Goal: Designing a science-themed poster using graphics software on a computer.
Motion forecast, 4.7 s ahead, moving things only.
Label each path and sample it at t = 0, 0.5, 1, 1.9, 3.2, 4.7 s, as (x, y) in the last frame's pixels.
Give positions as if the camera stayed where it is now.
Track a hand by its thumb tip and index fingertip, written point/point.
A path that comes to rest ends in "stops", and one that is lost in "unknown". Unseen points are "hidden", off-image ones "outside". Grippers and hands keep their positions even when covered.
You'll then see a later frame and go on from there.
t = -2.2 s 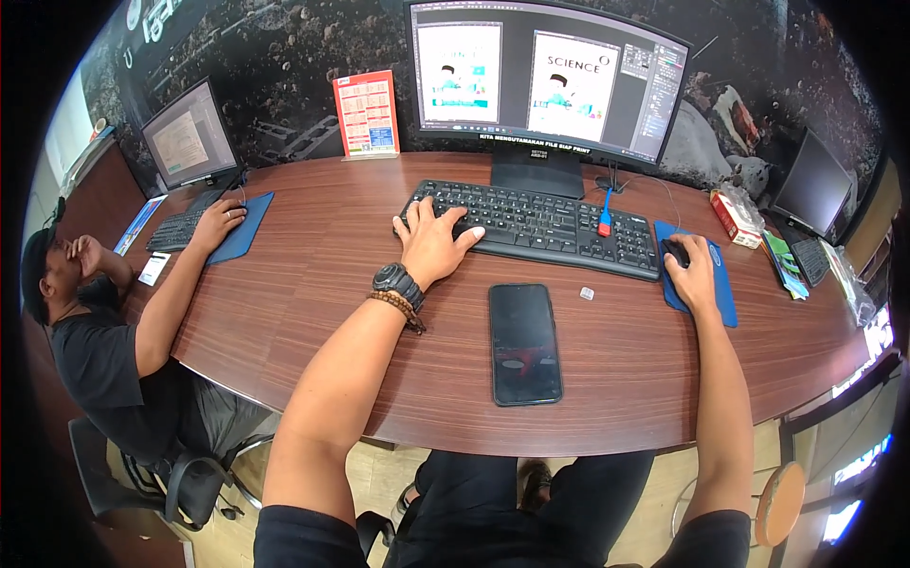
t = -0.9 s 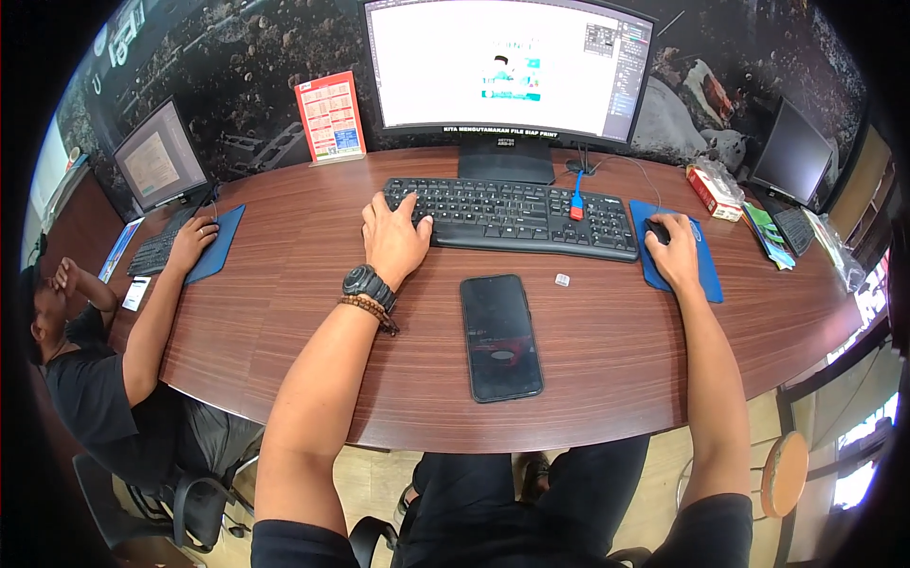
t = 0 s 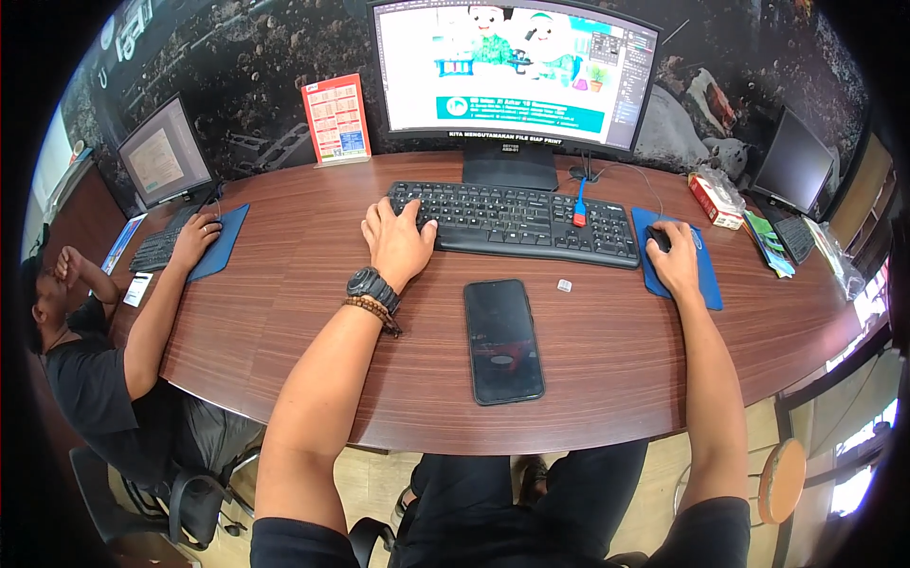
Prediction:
left hand: (430, 224)/(415, 203) (433, 223)/(414, 203) (439, 223)/(415, 204) (441, 224)/(415, 203) (444, 237)/(393, 224) (448, 230)/(396, 224)

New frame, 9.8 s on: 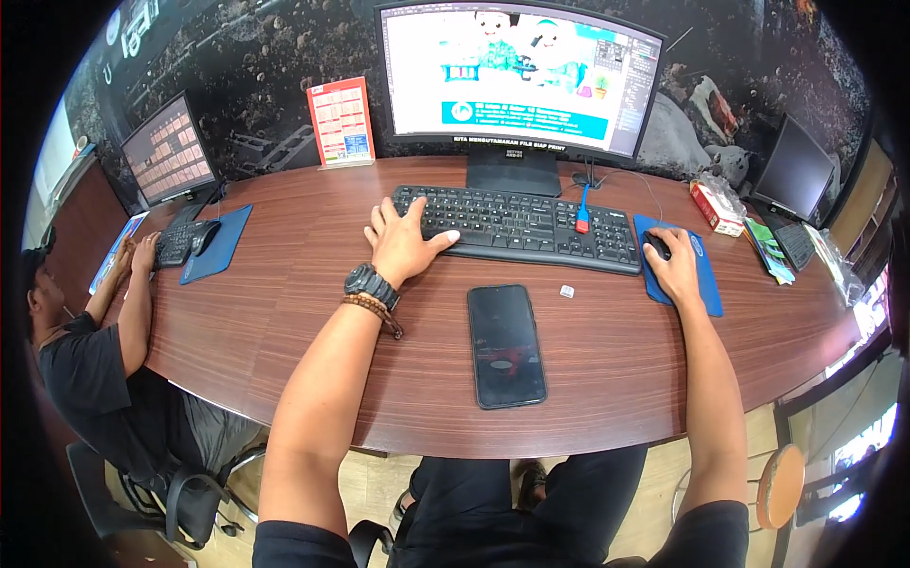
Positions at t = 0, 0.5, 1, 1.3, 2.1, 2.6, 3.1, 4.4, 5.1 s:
left hand: (454, 237)/(421, 200) (451, 240)/(416, 201) (451, 241)/(416, 203) (449, 241)/(416, 202) (450, 240)/(421, 207) (457, 238)/(443, 215) (406, 226)/(417, 207) (442, 221)/(427, 212) (443, 225)/(424, 208)

